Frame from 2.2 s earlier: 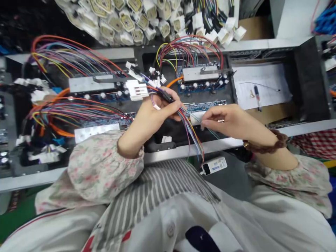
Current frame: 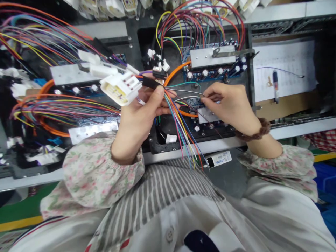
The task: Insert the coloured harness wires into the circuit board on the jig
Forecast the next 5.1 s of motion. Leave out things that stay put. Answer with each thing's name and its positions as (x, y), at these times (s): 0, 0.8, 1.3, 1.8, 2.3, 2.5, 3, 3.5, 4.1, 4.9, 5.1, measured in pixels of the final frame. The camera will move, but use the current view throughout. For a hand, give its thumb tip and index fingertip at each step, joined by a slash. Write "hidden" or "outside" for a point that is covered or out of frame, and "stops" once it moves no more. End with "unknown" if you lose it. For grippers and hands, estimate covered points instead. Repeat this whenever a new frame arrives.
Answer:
left hand: (170, 85)/(162, 83) (174, 81)/(169, 69) (175, 83)/(171, 73) (175, 81)/(175, 78) (182, 80)/(180, 84) (183, 79)/(180, 80) (179, 85)/(179, 76) (179, 81)/(177, 75) (182, 86)/(173, 69) (178, 85)/(175, 75) (174, 86)/(173, 75)
right hand: (204, 99)/(205, 103) (223, 93)/(226, 94) (216, 94)/(227, 101) (237, 91)/(241, 93) (234, 94)/(238, 98) (225, 106)/(230, 107) (242, 88)/(245, 89) (237, 91)/(242, 95) (252, 95)/(256, 97) (247, 95)/(251, 99) (248, 96)/(251, 99)

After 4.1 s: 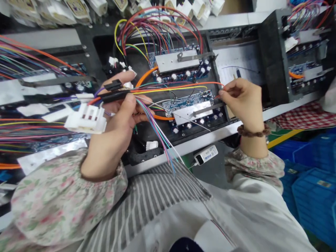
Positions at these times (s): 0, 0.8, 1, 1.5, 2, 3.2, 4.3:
coloured wire harness with white connectors: (117, 95) (116, 97) (116, 97) (118, 96) (121, 93) (127, 95) (133, 95)
left hand: (143, 94)/(133, 77) (141, 93)/(136, 83) (137, 94)/(134, 83) (137, 94)/(134, 83) (140, 90)/(138, 87) (142, 91)/(142, 92) (147, 93)/(147, 90)
right hand: (220, 93)/(222, 94) (216, 93)/(219, 96) (217, 94)/(219, 96) (213, 93)/(220, 99) (194, 95)/(192, 98) (199, 94)/(198, 98) (197, 95)/(192, 94)

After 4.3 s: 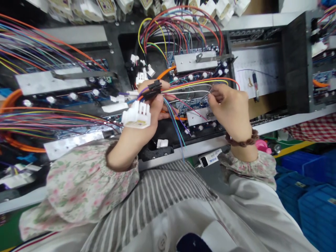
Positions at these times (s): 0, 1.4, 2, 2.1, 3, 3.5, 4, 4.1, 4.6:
left hand: (168, 92)/(165, 89) (168, 95)/(164, 92) (165, 92)/(162, 96) (166, 93)/(163, 96) (164, 93)/(162, 94) stops
right hand: (212, 97)/(207, 95) (205, 98)/(203, 101) (207, 96)/(203, 101) (207, 96)/(203, 101) (204, 97)/(204, 104) (191, 102)/(191, 104) (189, 103)/(189, 107) (188, 103)/(187, 107) (189, 101)/(191, 106)

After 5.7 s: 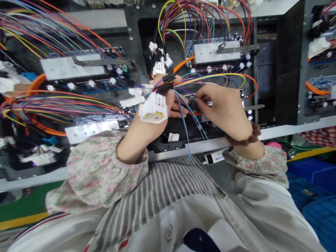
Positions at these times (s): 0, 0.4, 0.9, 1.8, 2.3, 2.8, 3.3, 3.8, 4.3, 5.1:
coloured wire harness with white connectors: (165, 86) (164, 86) (162, 84) (164, 84) (166, 83) (166, 82) (165, 81) (164, 81) (164, 81) (167, 79)
left hand: (188, 88)/(180, 85) (179, 86)/(174, 84) (183, 84)/(178, 83) (181, 77)/(179, 80) (188, 78)/(182, 79) (182, 77)/(182, 78) stops
right hand: (199, 99)/(198, 105) (199, 99)/(197, 104) (211, 110)/(210, 111) (212, 107)/(218, 114) (220, 93)/(219, 97) (218, 109)/(217, 107) (234, 92)/(236, 97) (231, 92)/(232, 97) (235, 92)/(235, 97) (237, 97)/(236, 103)

